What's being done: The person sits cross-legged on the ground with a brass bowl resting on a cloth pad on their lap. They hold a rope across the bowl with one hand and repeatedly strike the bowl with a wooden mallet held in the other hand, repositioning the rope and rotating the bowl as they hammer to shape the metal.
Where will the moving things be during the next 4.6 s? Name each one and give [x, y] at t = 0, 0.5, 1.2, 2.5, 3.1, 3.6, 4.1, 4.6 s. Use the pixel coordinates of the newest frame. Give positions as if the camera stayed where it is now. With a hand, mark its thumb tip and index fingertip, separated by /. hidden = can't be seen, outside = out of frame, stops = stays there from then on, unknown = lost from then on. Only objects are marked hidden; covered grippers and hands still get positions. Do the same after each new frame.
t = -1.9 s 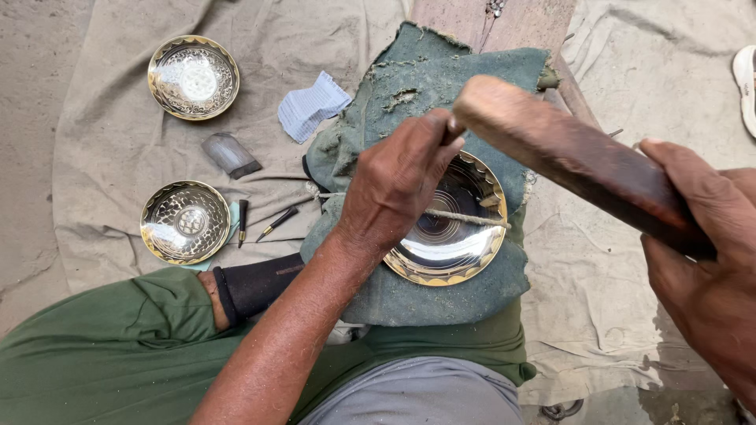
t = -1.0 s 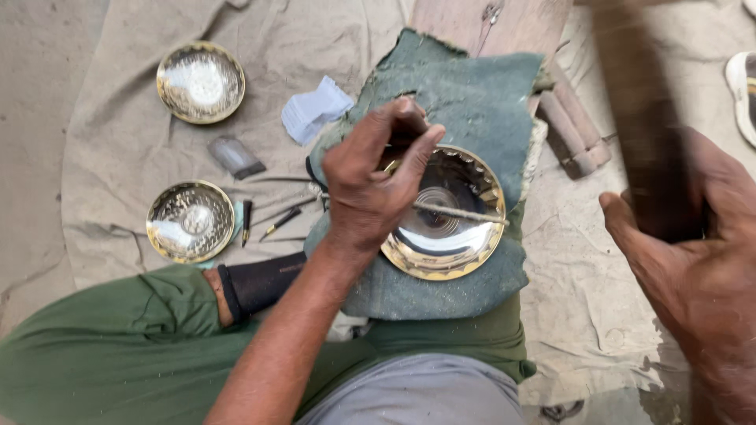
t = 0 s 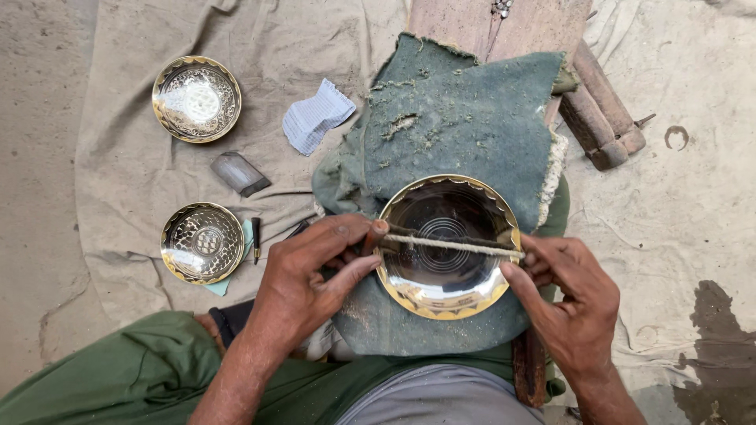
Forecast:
wooden mallet: [529, 354] [529, 354] [529, 354] [578, 182] [569, 205] [536, 178] [536, 179] [546, 184]
wooden-handled chisel: [373, 237] [380, 246] [381, 206] hidden hidden [401, 202] stops
left hand: [376, 267]/[379, 228] [384, 273]/[384, 231] [399, 227]/[399, 187] [436, 178]/[422, 153] [435, 182]/[421, 167] [426, 181]/[418, 168] [433, 181]/[420, 166] [437, 182]/[418, 159]
right hand: [508, 271]/[520, 235] [574, 270]/[571, 248] [551, 303]/[567, 262] [671, 205]/[663, 146] [693, 223]/[673, 156] [671, 176]/[655, 112] [689, 166]/[659, 105] [706, 174]/[660, 127]

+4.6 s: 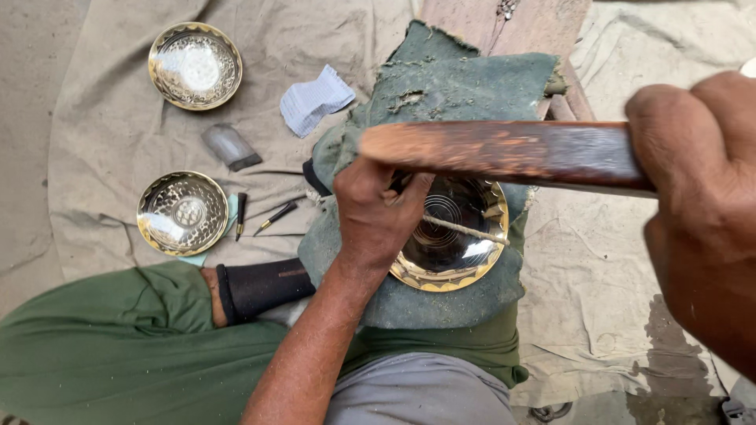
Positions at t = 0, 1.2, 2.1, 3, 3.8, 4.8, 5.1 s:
wooden mallet: [543, 153] [648, 70] [624, 218] [648, 297] [527, 152] [517, 221] [551, 170]
wooden-handled chisel: [398, 184] [414, 141] [492, 150] [420, 105] [366, 205] [376, 199] [373, 239]
white rope: [446, 224] [446, 224] [446, 224] [446, 224] [446, 224] [436, 249] [447, 255]
left hand: [432, 167]/[416, 142] [442, 144]/[431, 130] [465, 156]/[510, 136] [439, 139]/[447, 91] [365, 232]/[379, 185] [381, 226]/[386, 195] [379, 262]/[390, 224]
right hand: [676, 165]/[641, 119] [701, 105]/[681, 89] [575, 277]/[625, 245] [588, 291]/[615, 280] [497, 227]/[531, 199] [488, 273]/[514, 259] [507, 237]/[525, 222]

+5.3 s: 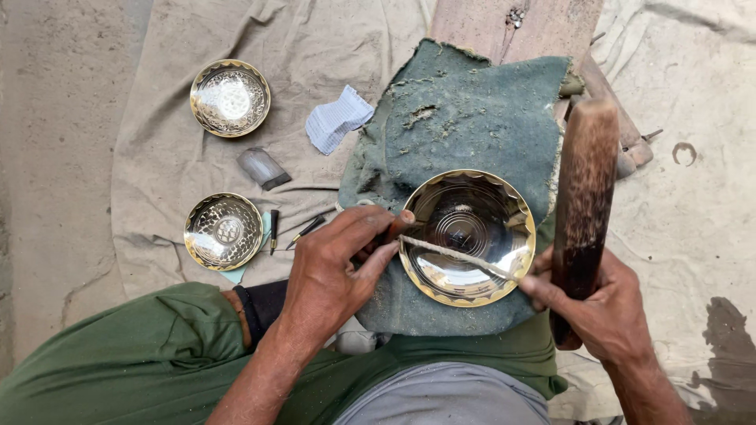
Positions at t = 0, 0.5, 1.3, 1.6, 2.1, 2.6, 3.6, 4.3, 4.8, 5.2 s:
wooden mallet: [582, 218] [663, 206] [655, 230] [649, 243] [632, 242] [660, 247] [641, 282] [563, 292] [589, 296] [578, 297]
wooden-handled chisel: [393, 229] [397, 199] [517, 158] [519, 172] [525, 174] [532, 177] [523, 187] [516, 193] stops
brass bowl with dark ringed centre: [467, 237] [458, 224] stops
white rope: [462, 256] [459, 232] stops
left hand: [398, 253]/[399, 218] [409, 225]/[410, 192] [486, 163]/[531, 134] [483, 169]/[526, 148] [489, 162]/[523, 154] [503, 160]/[532, 162] [524, 179]/[507, 175] [532, 197]/[496, 184] [528, 201]/[485, 185] [525, 201]/[476, 187]
right hand: [528, 283]/[544, 261] [564, 265]/[585, 250] [603, 308]/[642, 276] [607, 309]/[644, 287] [596, 296]/[624, 280] [573, 289]/[592, 284] [545, 315]/[566, 300] [551, 314]/[555, 305] [548, 318]/[544, 309] [541, 321]/[538, 310]

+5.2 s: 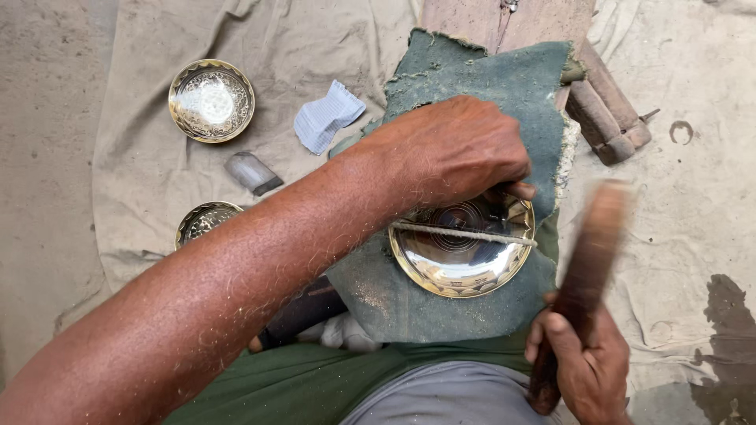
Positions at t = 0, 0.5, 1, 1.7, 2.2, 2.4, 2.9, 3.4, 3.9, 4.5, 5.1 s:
wooden mallet: [584, 287] [575, 287] [613, 267] [596, 180] [573, 192] [575, 197] [628, 220] [556, 261] [577, 269] [568, 279] [552, 296]
wooden-handled chisel: [516, 189] [516, 186] [490, 137] [487, 147] [482, 146] [491, 163] [501, 165] [500, 173] [499, 178] [496, 186] [494, 191]
left hand: [529, 195]/[477, 183] [533, 194]/[481, 179] [494, 148]/[482, 130] [459, 165]/[488, 136] [458, 165]/[479, 137] [456, 162]/[481, 149] [486, 164]/[478, 156] [502, 173]/[481, 166] [502, 179]/[476, 171] [493, 182]/[475, 179] [505, 192]/[460, 184]
right hand: [548, 313]/[544, 301] [561, 306]/[554, 301] [567, 310]/[582, 280] [582, 260]/[611, 235] [582, 276]/[603, 241] [571, 269]/[594, 232] [552, 285]/[572, 252] [537, 306]/[547, 269] [527, 315]/[543, 282] [523, 322]/[541, 296] [513, 333]/[530, 304]

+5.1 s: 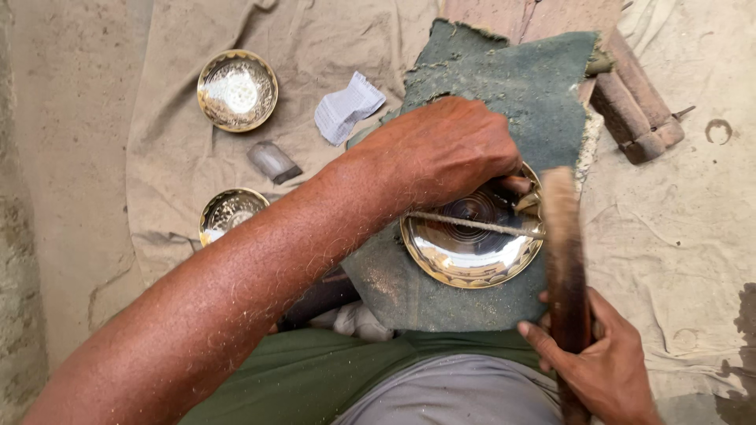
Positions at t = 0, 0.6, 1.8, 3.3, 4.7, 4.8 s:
wooden mallet: [568, 295] [565, 292] [642, 155] [630, 160] [612, 236] [578, 245]
wooden-handled chisel: [512, 184] [509, 181] [478, 140] [484, 140] [499, 164] [500, 167]
left hand: [522, 186]/[477, 177] [524, 173]/[481, 171] [460, 166]/[480, 129] [461, 160]/[482, 129] [490, 164]/[489, 159] [505, 171]/[470, 171]
right hand: [526, 331]/[545, 303] [533, 331]/[552, 311] [611, 246]/[639, 171] [598, 257]/[621, 200] [565, 298]/[596, 249] [561, 304]/[588, 260]

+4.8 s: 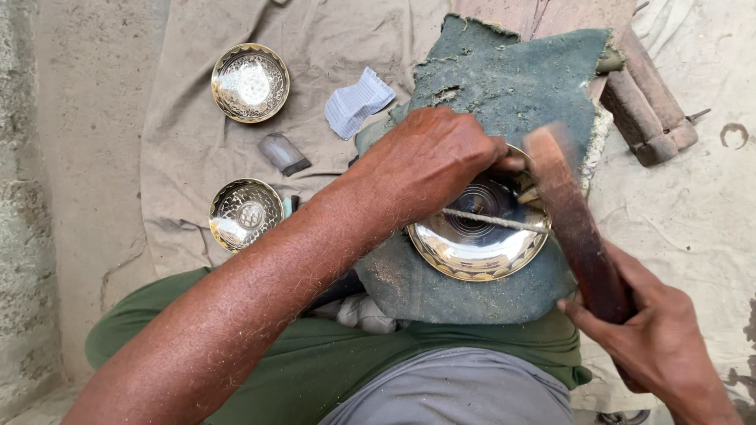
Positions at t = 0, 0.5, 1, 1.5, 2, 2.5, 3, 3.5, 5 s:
wooden mallet: [584, 246] [606, 247] [597, 255] [665, 212] [623, 138] [599, 160] [582, 156] [638, 126] [631, 190]
wooden-handled chisel: [507, 163] [507, 163] [506, 160] [466, 141] [458, 144] [456, 136] [457, 138] [464, 137] [477, 151]
left hand: [511, 167]/[476, 166] [514, 168]/[485, 170] [517, 169]/[473, 169] [452, 158]/[465, 132] [450, 169]/[459, 136] [450, 164]/[453, 129] [448, 169]/[446, 138] [448, 172]/[447, 144] [460, 160]/[455, 156]
right hand: [564, 303]/[594, 260] [565, 313]/[594, 265] [564, 311]/[592, 268] [591, 282]/[640, 214] [609, 218]/[628, 142] [611, 229]/[639, 145] [606, 223]/[613, 148] [605, 223]/[620, 149] [590, 267]/[611, 206]

